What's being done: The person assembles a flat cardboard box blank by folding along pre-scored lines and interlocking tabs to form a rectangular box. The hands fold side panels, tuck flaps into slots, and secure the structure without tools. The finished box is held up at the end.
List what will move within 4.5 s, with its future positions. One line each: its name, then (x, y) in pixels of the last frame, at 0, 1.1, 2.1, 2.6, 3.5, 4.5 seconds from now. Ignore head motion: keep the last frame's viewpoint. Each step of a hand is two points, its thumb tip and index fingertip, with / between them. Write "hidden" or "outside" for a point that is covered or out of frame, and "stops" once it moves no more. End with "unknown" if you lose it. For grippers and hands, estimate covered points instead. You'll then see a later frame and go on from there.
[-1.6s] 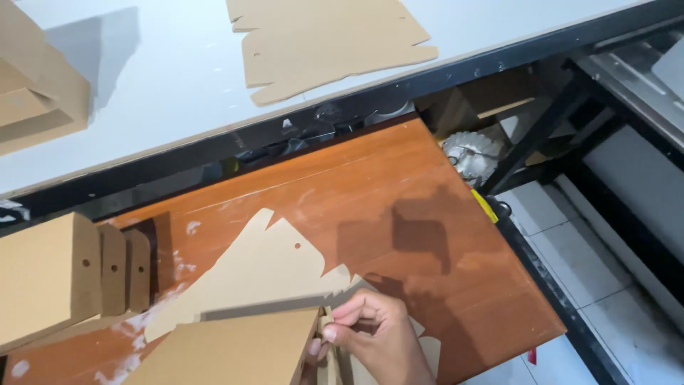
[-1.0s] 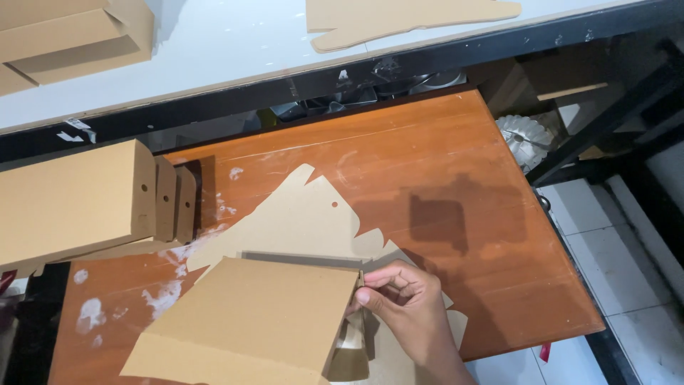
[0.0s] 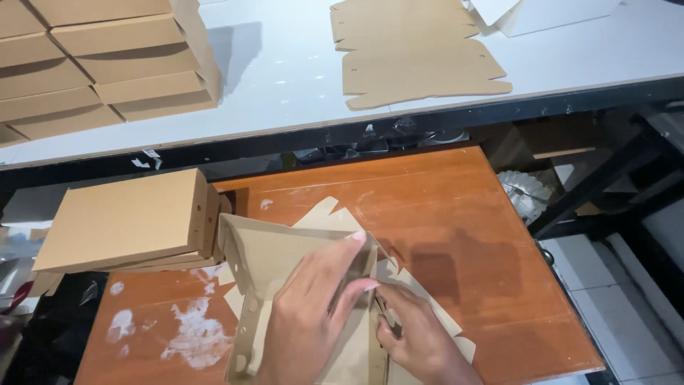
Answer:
brown folding cardboard box: (294, 294) (284, 304) (285, 277) (279, 314) (322, 316) (328, 304)
left hand: (373, 281)/(364, 242) (346, 285)/(352, 268) (338, 302)/(344, 287) (329, 308)/(324, 284) (245, 351)/(216, 317) (260, 311)/(265, 291)
right hand: (385, 319)/(364, 293) (373, 294)/(366, 286) (338, 317)/(353, 258) (357, 311)/(346, 253) (395, 246)/(388, 211) (301, 290)/(294, 267)

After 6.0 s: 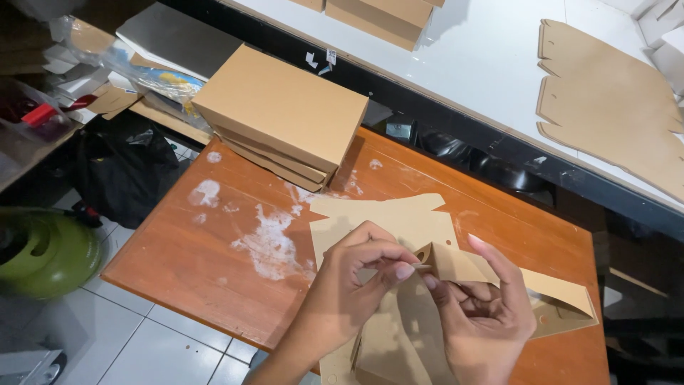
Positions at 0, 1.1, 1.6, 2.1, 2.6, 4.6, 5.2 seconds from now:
brown folding cardboard box: (460, 310) (450, 312) (444, 312) (434, 304) (434, 301) (429, 300) (441, 334)
left hand: (415, 263)/(420, 265) (413, 276)/(404, 274) (397, 285)/(381, 290) (398, 276)/(380, 280) (401, 274)/(394, 274) (366, 259)/(388, 221) (358, 283)/(392, 252)
right hand: (427, 277)/(470, 243) (425, 282)/(484, 267) (420, 288)/(477, 283) (420, 288)/(471, 279) (433, 285)/(478, 284) unknown

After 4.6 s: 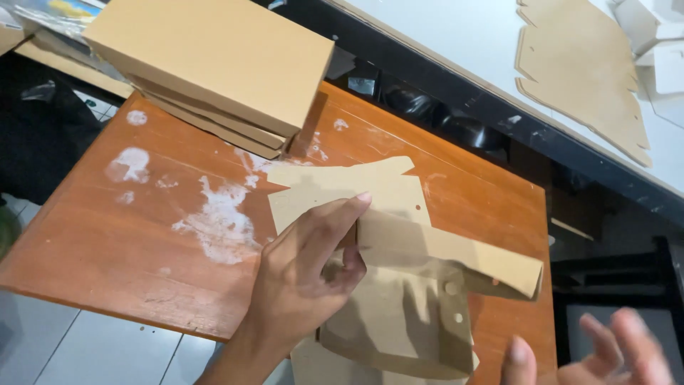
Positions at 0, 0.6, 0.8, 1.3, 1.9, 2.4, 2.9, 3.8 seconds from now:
brown folding cardboard box: (411, 289) (416, 311) (414, 317) (407, 297) (408, 318) (412, 300) (396, 307) (409, 278)
left hand: (337, 244)/(364, 202) (328, 266)/(364, 229) (327, 264)/(362, 239) (333, 241)/(341, 228) (319, 249)/(341, 240) (323, 252)/(344, 255) (302, 331)/(355, 275) (364, 326)/(372, 258)

